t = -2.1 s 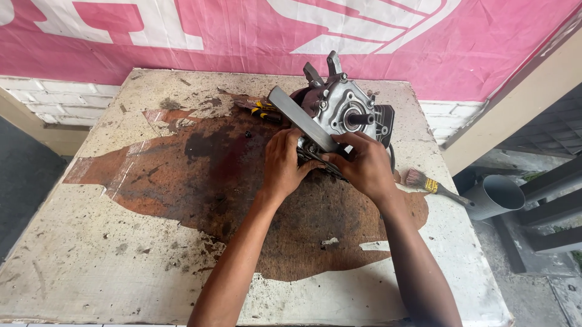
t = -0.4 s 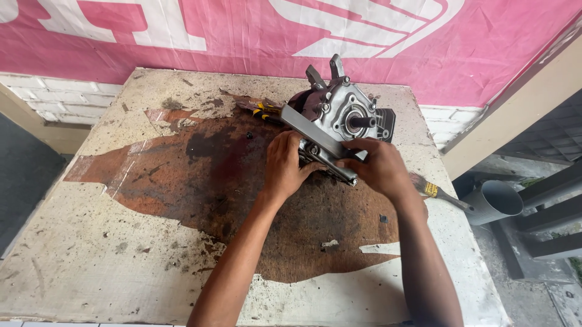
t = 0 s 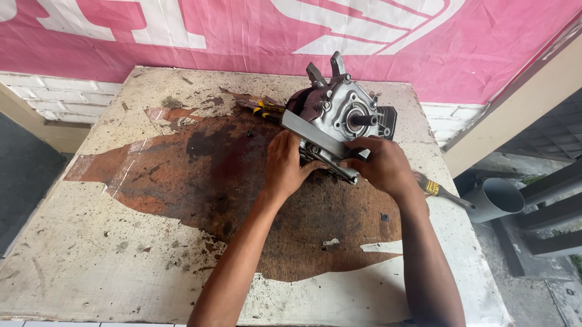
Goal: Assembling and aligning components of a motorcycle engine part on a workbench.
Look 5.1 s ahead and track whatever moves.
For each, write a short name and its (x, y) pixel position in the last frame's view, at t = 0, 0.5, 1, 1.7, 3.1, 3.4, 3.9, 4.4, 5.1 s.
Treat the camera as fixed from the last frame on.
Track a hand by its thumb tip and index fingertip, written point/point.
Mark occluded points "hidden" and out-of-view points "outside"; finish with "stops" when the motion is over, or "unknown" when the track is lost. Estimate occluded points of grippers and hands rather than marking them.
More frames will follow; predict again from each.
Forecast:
right hand: (345, 164)/(341, 147) (335, 159)/(337, 141) (330, 155)/(335, 137) (329, 158)/(333, 141) (331, 159)/(336, 143) (334, 163)/(336, 147) (328, 158)/(333, 140) stops

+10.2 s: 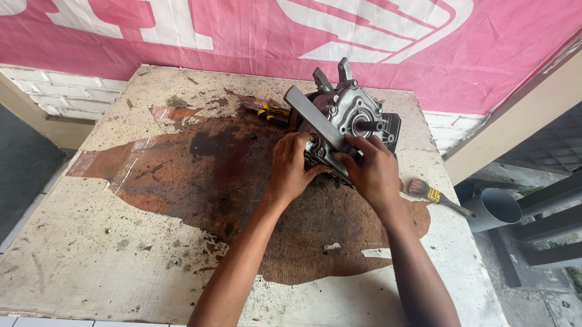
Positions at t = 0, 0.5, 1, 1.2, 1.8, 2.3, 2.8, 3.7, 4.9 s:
right hand: (338, 157)/(345, 139) (337, 160)/(344, 143) (337, 162)/(342, 146) (334, 159)/(342, 143) (337, 159)/(345, 145) (331, 149)/(343, 132) (337, 157)/(342, 129) (335, 167)/(331, 144) (347, 170)/(340, 150)

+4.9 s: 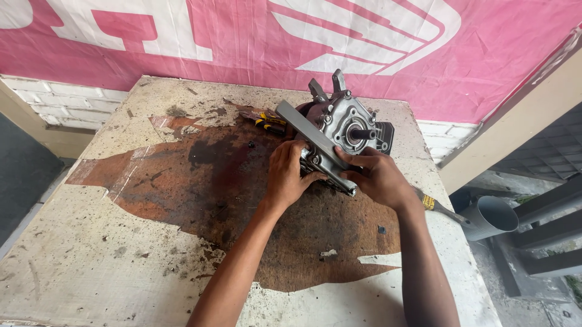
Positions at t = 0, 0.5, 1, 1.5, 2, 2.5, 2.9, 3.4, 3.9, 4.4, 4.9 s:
grey metal engine cover with long flat bar: (322, 147) (323, 143) (322, 139) (325, 142) (323, 140) (321, 138) (320, 140) (325, 139) (324, 134) (323, 140) (323, 141)
left hand: (328, 175)/(309, 146) (329, 176)/(310, 147) (320, 168)/(309, 147) (320, 168)/(309, 149) (320, 168)/(309, 149) (318, 166)/(308, 149) (318, 163)/(308, 150) stops

